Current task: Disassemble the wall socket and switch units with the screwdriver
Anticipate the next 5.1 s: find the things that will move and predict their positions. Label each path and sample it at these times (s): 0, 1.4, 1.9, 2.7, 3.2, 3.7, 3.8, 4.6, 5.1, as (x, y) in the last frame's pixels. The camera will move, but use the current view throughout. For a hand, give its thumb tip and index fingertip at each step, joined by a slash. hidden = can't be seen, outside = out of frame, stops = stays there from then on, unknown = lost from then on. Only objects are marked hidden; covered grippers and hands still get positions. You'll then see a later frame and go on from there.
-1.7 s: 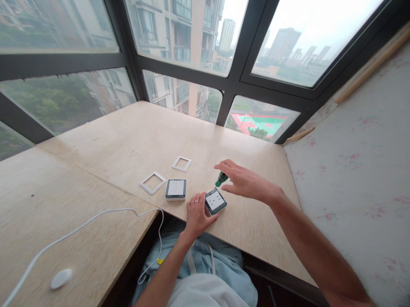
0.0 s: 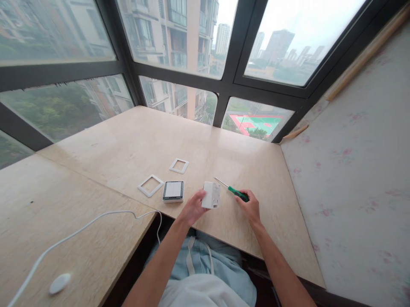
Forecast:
green-handled screwdriver: (233, 190) (226, 189) stops
white plastic back box: (212, 195) (210, 197) (217, 196) (202, 208) (194, 195) stops
left hand: (206, 192)/(210, 188) (201, 192)/(206, 189) (201, 189)/(202, 189) (196, 195)/(197, 194) (196, 195)/(195, 192) (196, 194)/(196, 192) (196, 195)/(196, 193) (193, 193)/(193, 192) (193, 194)/(192, 193)
right hand: (236, 196)/(239, 192) (226, 193)/(227, 185) (214, 201)/(216, 189) (210, 201)/(213, 191) (204, 201)/(202, 197) (201, 196)/(201, 196) (200, 195)/(200, 196) (199, 195)/(198, 188) (199, 196)/(200, 187)

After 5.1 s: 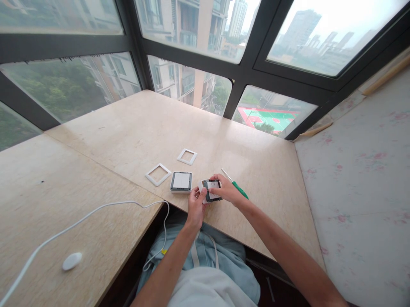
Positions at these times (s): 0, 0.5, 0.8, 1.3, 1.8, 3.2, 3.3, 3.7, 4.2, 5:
green-handled screwdriver: (236, 185) (236, 185) (235, 185) (241, 175) (237, 186) (223, 180) (224, 180) (224, 181) (226, 182) (236, 179)
white plastic back box: (203, 191) (204, 193) (203, 192) (203, 191) (203, 193) (212, 202) stops
left hand: (206, 188)/(203, 186) (205, 188)/(203, 186) (205, 189)/(203, 187) (208, 193)/(204, 187) stops
right hand: (210, 190)/(210, 181) (228, 179)/(229, 172) (239, 195)/(244, 193) (248, 183)/(252, 173) (240, 190)/(245, 176) (225, 172)/(234, 171) (227, 171)/(233, 173) (224, 175)/(233, 165) (226, 175)/(231, 175) (241, 185)/(242, 181)

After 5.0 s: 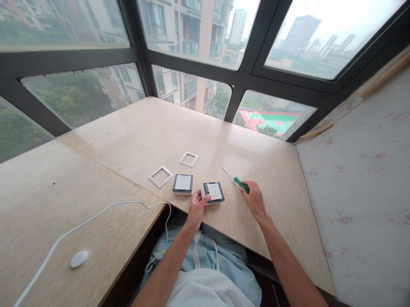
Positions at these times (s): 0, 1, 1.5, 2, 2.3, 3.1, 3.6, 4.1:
grey and white socket module: (214, 192) (225, 195) (226, 196) (229, 194) (234, 191) (230, 189) (227, 190) (224, 189)
white plastic back box: (213, 203) (219, 195) (212, 187) (211, 190) (211, 186) (212, 186) (211, 186) (213, 181)
left hand: (211, 194)/(207, 189) (223, 207)/(211, 181) (205, 185)/(208, 183) (202, 189)/(206, 187) (205, 189)/(204, 189) (214, 202)/(199, 187) (213, 202)/(199, 187) (220, 186)/(215, 181)
right hand: (241, 187)/(243, 183) (224, 195)/(218, 187) (235, 188)/(222, 187) (237, 187)/(225, 185) (241, 184)/(231, 181) (235, 183)/(230, 181) (233, 184)/(224, 184) (231, 183)/(225, 182)

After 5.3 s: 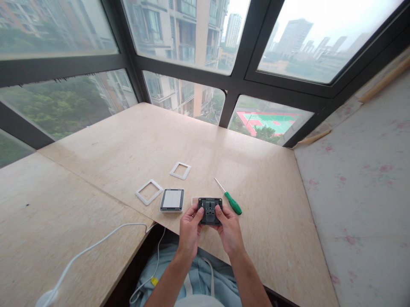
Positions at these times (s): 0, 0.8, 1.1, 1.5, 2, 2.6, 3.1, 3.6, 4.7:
grey and white socket module: (210, 211) (203, 214) (204, 214) (193, 215) (191, 219) (179, 215) (152, 193) (152, 179) (154, 176)
small metal screws: hidden hidden hidden (208, 215) (200, 220) (207, 210) (193, 193) (172, 179) (169, 178)
left hand: (204, 208)/(204, 203) (200, 213)/(198, 204) (202, 217)/(199, 206) (197, 214)/(198, 207) (195, 213)/(198, 212) (179, 216)/(181, 209) (135, 199)/(136, 196) (138, 186)/(140, 176) (149, 187)/(155, 181)
right hand: (216, 206)/(211, 204) (213, 220)/(205, 207) (212, 219)/(204, 211) (213, 218)/(209, 218) (204, 224)/(203, 224) (209, 216)/(211, 214) (192, 195)/(193, 192) (170, 182)/(170, 180) (185, 181)/(184, 180)

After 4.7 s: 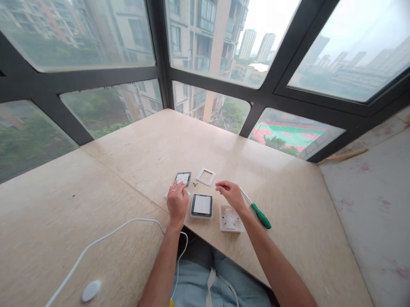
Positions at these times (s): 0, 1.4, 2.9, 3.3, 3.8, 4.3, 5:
green-handled screwdriver: (255, 208) (255, 208) (255, 208) (257, 209) (277, 227) (305, 247) (289, 261)
white plastic back box: (231, 219) (207, 166) (201, 164) stops
white rocker switch unit: (202, 206) (202, 206) (214, 209) (242, 229) stops
left hand: (184, 189)/(188, 184) (212, 223)/(215, 222) (223, 217)/(212, 195) (245, 244)/(247, 212) (240, 250)/(245, 213) (255, 253)/(243, 215) (257, 251)/(247, 215)
right hand: (217, 187)/(215, 186) (207, 174)/(215, 160) (277, 227)/(276, 220) (268, 225)/(267, 220) (297, 243)/(287, 238) (309, 269)/(292, 249) (302, 272)/(289, 261)

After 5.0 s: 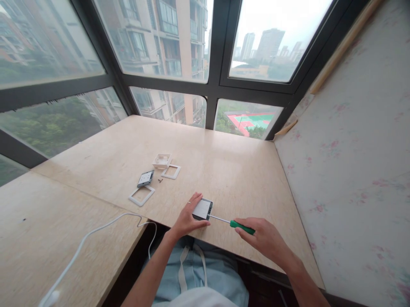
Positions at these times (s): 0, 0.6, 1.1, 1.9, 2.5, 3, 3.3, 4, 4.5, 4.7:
green-handled screwdriver: (233, 223) (227, 220) (229, 220) (233, 220) (228, 214) (224, 218) (222, 219) (218, 221) (220, 223) (224, 224)
left hand: (209, 223)/(202, 196) (210, 223)/(203, 197) (210, 223)/(203, 198) (211, 222)/(206, 201) (210, 216)/(200, 198) (206, 218)/(196, 200) (208, 217)/(196, 200) (207, 218)/(194, 203) stops
right hand: (237, 228)/(232, 223) (232, 223)/(232, 225) (234, 223)/(232, 225) (234, 221)/(237, 228) (234, 218)/(232, 218) (231, 224)/(228, 224) stops

